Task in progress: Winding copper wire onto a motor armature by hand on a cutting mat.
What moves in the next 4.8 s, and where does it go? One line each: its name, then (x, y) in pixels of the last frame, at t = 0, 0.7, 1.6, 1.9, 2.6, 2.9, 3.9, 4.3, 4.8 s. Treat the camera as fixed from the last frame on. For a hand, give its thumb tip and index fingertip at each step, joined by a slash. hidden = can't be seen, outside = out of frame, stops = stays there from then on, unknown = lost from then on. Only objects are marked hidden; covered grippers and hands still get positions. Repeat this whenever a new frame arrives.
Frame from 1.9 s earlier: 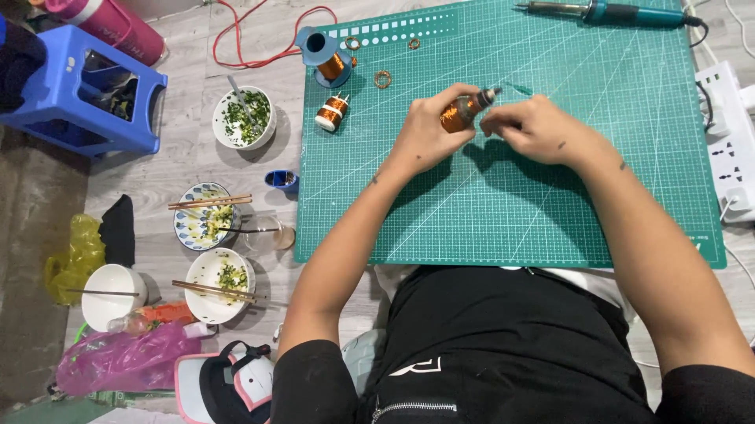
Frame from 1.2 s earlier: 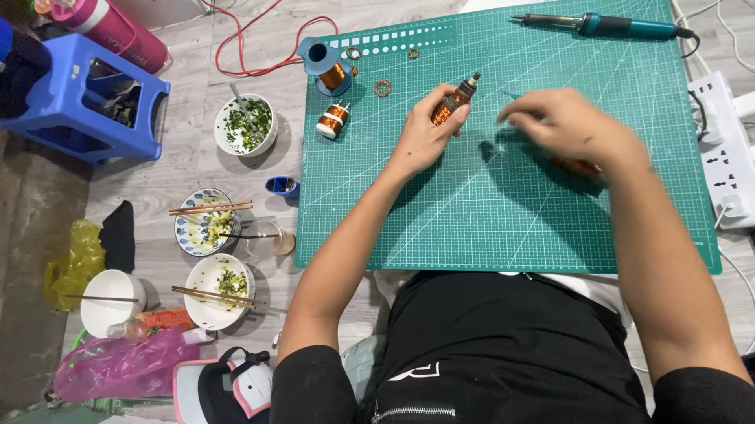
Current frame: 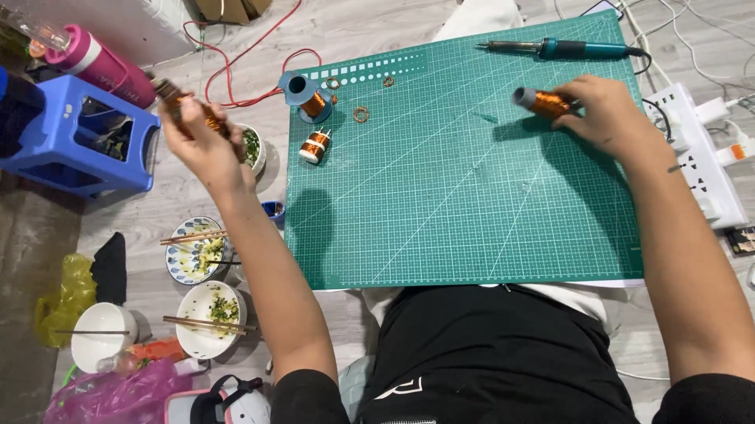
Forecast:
copper-wound motor armature: (195, 114) (345, 119) (452, 109) (452, 108) (453, 109) (452, 108) (419, 115) (423, 133) (448, 151)
left hand: (184, 97)/(183, 90) (368, 123)/(366, 95) (455, 118)/(450, 96) (456, 118)/(450, 97) (458, 118)/(450, 97) (457, 117)/(449, 96) (437, 122)/(432, 107) (434, 143)/(425, 124) (447, 163)/(448, 133)
right hand: (562, 123)/(553, 92) (514, 130)/(509, 106) (320, 353)/(305, 338) (319, 331)/(327, 311) (327, 338)/(323, 328) (324, 332)/(322, 324) (445, 136)/(433, 134) (447, 147)/(439, 145) (466, 127)/(451, 122)

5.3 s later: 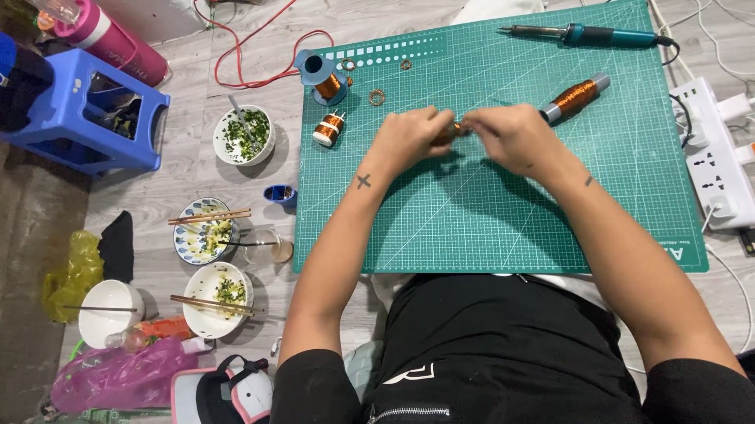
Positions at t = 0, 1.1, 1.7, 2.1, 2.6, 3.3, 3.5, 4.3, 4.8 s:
copper-wound motor armature: (446, 133) (454, 137) (447, 126) (454, 130) (460, 142) (459, 147) (449, 123) (451, 123) (463, 147)
left hand: (449, 145)/(444, 120) (451, 154)/(451, 123) (448, 141)/(442, 116) (458, 145)/(453, 118) (452, 153)/(454, 129) (455, 150)/(458, 132) (450, 138)/(444, 117) (453, 135)/(453, 112) (453, 146)/(460, 130)
right hand: (474, 121)/(466, 123) (484, 113)/(474, 123) (474, 141)/(463, 152) (484, 130)/(472, 136) (490, 111)/(483, 119) (486, 113)/(475, 123) (475, 134)/(464, 140) (476, 143)/(466, 143) (489, 117)/(485, 128)

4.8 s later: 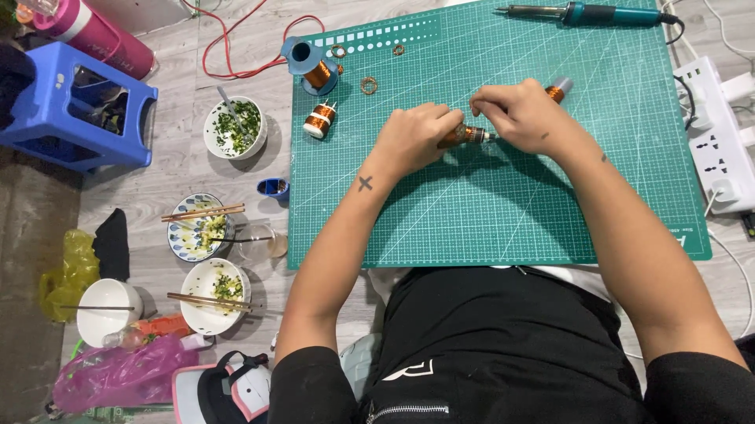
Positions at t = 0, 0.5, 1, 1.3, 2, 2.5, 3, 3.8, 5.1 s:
copper-wound motor armature: (457, 135) (447, 117) (427, 91) (424, 92) (359, 68) (363, 69) (419, 95) (459, 135) (450, 137)
grey tube spool of copper wire: (551, 97) (551, 97) (551, 97) (531, 112) (544, 86) (558, 85) (383, 100) stops
left hand: (446, 135)/(452, 118) (459, 128)/(460, 104) (457, 99)/(440, 79) (455, 100)/(439, 78) (387, 62)/(368, 49) (395, 68)/(377, 49) (450, 108)/(436, 79) (451, 145)/(453, 125) (437, 143)/(444, 126)
right hand: (482, 104)/(478, 116) (487, 108)/(470, 110) (479, 107)/(471, 112) (557, 87)/(515, 66) (564, 103)/(560, 64) (574, 99)/(564, 52) (455, 114)/(440, 102) (481, 97)/(475, 105) (482, 118)/(472, 126)

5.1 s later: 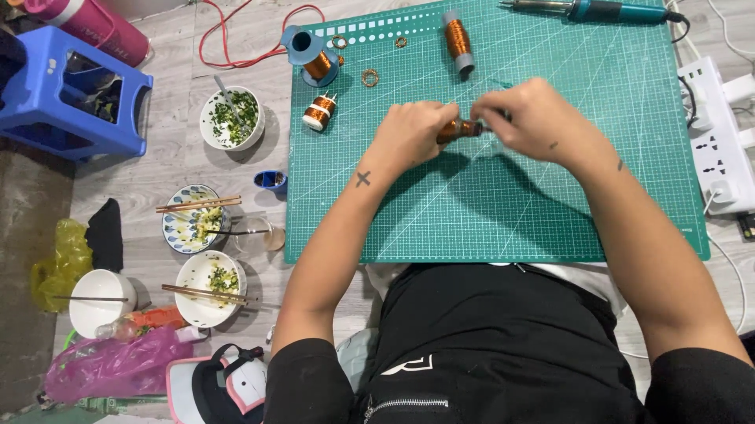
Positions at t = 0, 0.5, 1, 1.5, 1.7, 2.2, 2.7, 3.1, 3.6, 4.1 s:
copper-wound motor armature: (453, 130) (450, 108) (460, 130) (453, 113) (470, 128) (470, 124) (465, 115) (420, 96) (365, 124) (373, 124)
grey tube spool of copper wire: (458, 41) (458, 41) (458, 41) (458, 41) (458, 41) (458, 41) (458, 41) (458, 41) (378, 86) (480, 70)
left hand: (439, 136)/(447, 118) (446, 123)/(446, 106) (456, 135)/(459, 121) (451, 115)/(446, 106) (456, 122)/(466, 107) (464, 114)/(467, 105) (477, 126)/(489, 97) (456, 111)/(445, 78) (406, 135)/(389, 106) (415, 133)/(395, 110)
right hand: (487, 111)/(477, 118) (483, 137)/(479, 145) (498, 108)/(489, 108) (497, 118)/(483, 115) (496, 95)/(486, 91) (508, 127)/(496, 132) (500, 118)/(486, 122) (496, 96)/(474, 84) (404, 102)/(367, 91) (489, 77)/(490, 65)

